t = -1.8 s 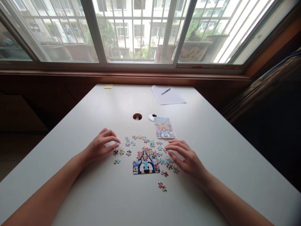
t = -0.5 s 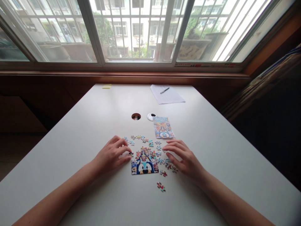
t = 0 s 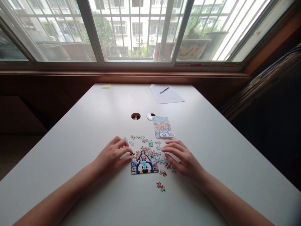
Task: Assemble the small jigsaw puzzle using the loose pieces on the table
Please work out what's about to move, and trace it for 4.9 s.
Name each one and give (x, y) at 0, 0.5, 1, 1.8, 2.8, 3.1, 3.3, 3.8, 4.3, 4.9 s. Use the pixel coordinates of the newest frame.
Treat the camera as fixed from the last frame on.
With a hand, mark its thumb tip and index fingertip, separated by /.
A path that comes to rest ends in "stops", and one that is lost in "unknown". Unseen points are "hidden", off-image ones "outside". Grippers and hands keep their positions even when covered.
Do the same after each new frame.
left hand: (131, 157)/(132, 154) (131, 156)/(133, 154) (128, 156)/(133, 154) (129, 156)/(132, 154) (133, 159)/(134, 156) (132, 159)/(134, 156) (130, 159)/(134, 156) (132, 173)/(135, 159) (132, 173)/(133, 159) (132, 170)/(131, 159)
right hand: (168, 155)/(162, 152) (167, 157)/(161, 155) (166, 159)/(160, 156) (164, 163)/(157, 157) stops

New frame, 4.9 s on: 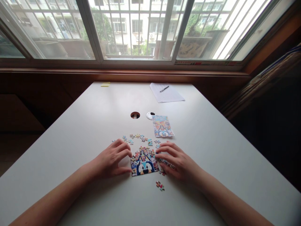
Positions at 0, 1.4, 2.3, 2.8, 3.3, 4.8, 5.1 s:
dark blue and white puzzle piece: (133, 158) (133, 158) (133, 157) (132, 156) (132, 154) (134, 150) (133, 150)
left hand: (131, 170)/(130, 159) (126, 158)/(125, 160) (127, 162)/(132, 162) (128, 163)/(135, 161) (127, 161)/(135, 159) (128, 157)/(136, 154) (127, 156)/(135, 152)
right hand: (162, 164)/(156, 158) (163, 164)/(156, 158) (162, 164)/(156, 158) (162, 165)/(155, 158) (161, 172)/(152, 165) stops

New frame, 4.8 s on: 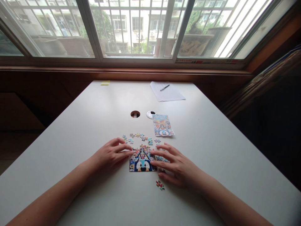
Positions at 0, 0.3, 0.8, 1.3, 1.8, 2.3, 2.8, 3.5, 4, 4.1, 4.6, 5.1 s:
left hand: (127, 156)/(136, 153) (127, 155)/(134, 151) (127, 155)/(135, 152) (126, 155)/(134, 151) (125, 152)/(132, 150) (126, 153)/(133, 150) (126, 153)/(134, 150) (108, 134)/(113, 133) (99, 132)/(102, 134) (99, 133)/(102, 134) (103, 132)/(106, 133) (103, 131)/(105, 134)
right hand: (161, 173)/(152, 164) (161, 173)/(152, 164) (161, 173)/(152, 164) (161, 173)/(152, 164) (162, 171)/(153, 164) (162, 171)/(153, 164) (163, 170)/(154, 162) (181, 147)/(174, 143) (196, 134)/(189, 132) (194, 134)/(187, 132) (187, 137)/(181, 134) (185, 137)/(179, 136)

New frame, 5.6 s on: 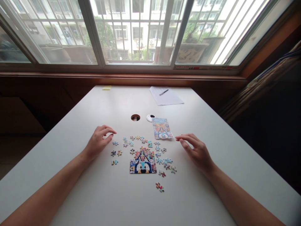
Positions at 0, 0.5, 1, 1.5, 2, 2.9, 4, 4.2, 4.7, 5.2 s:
orange multicolored puzzle piece: (132, 138) (132, 138) (132, 137) (131, 136) (128, 134) (133, 151) (133, 152) (133, 152) (136, 153) (137, 154)
left hand: (112, 135)/(116, 135) (130, 138)/(133, 139) (132, 136)/(132, 139) (132, 136)/(132, 139) (131, 136)/(133, 136) (132, 151)/(132, 153) (132, 153)/(131, 156) (131, 153)/(132, 155) (130, 151)/(130, 154) (129, 154)/(137, 155)
right hand: (182, 141)/(177, 140) (181, 142)/(176, 140) (181, 142)/(176, 141) (180, 142)/(176, 141) (181, 143)/(175, 141) (179, 145)/(174, 143) (178, 147)/(173, 146) stops

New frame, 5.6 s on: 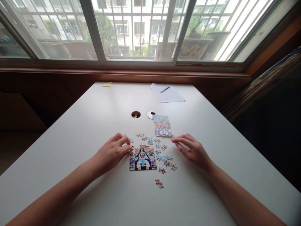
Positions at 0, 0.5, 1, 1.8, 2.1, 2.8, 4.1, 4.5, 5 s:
multicolored puzzle piece: (167, 163) (167, 163) (167, 163) (169, 163) (168, 163) (159, 153) (133, 149) stops
left hand: (129, 151)/(132, 152) (126, 149)/(124, 151) (114, 137)/(115, 138) (111, 141)/(111, 140) (110, 140)/(111, 139) (127, 173)/(135, 166) (125, 167)/(135, 165) stops
right hand: (178, 144)/(173, 142) (178, 144)/(173, 142) (178, 147)/(172, 147) (172, 166)/(169, 164) (172, 165)/(170, 163) (163, 155)/(161, 156) (134, 149)/(132, 146) (133, 151)/(131, 148) (135, 149)/(133, 147)

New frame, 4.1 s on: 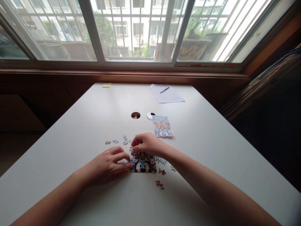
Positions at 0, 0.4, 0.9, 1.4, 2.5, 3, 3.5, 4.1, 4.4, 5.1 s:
left hand: (126, 169)/(135, 167) (126, 169)/(135, 167) (126, 169)/(134, 166) (123, 161)/(131, 159) (126, 161)/(134, 157) (127, 162)/(136, 157) (127, 162)/(136, 157) (124, 157)/(131, 155) (117, 153)/(124, 151) (121, 159)/(128, 157)
right hand: (134, 151)/(132, 148) (134, 152)/(131, 150) (135, 150)/(133, 148) (150, 150)/(146, 151) (149, 172)/(143, 159) stops

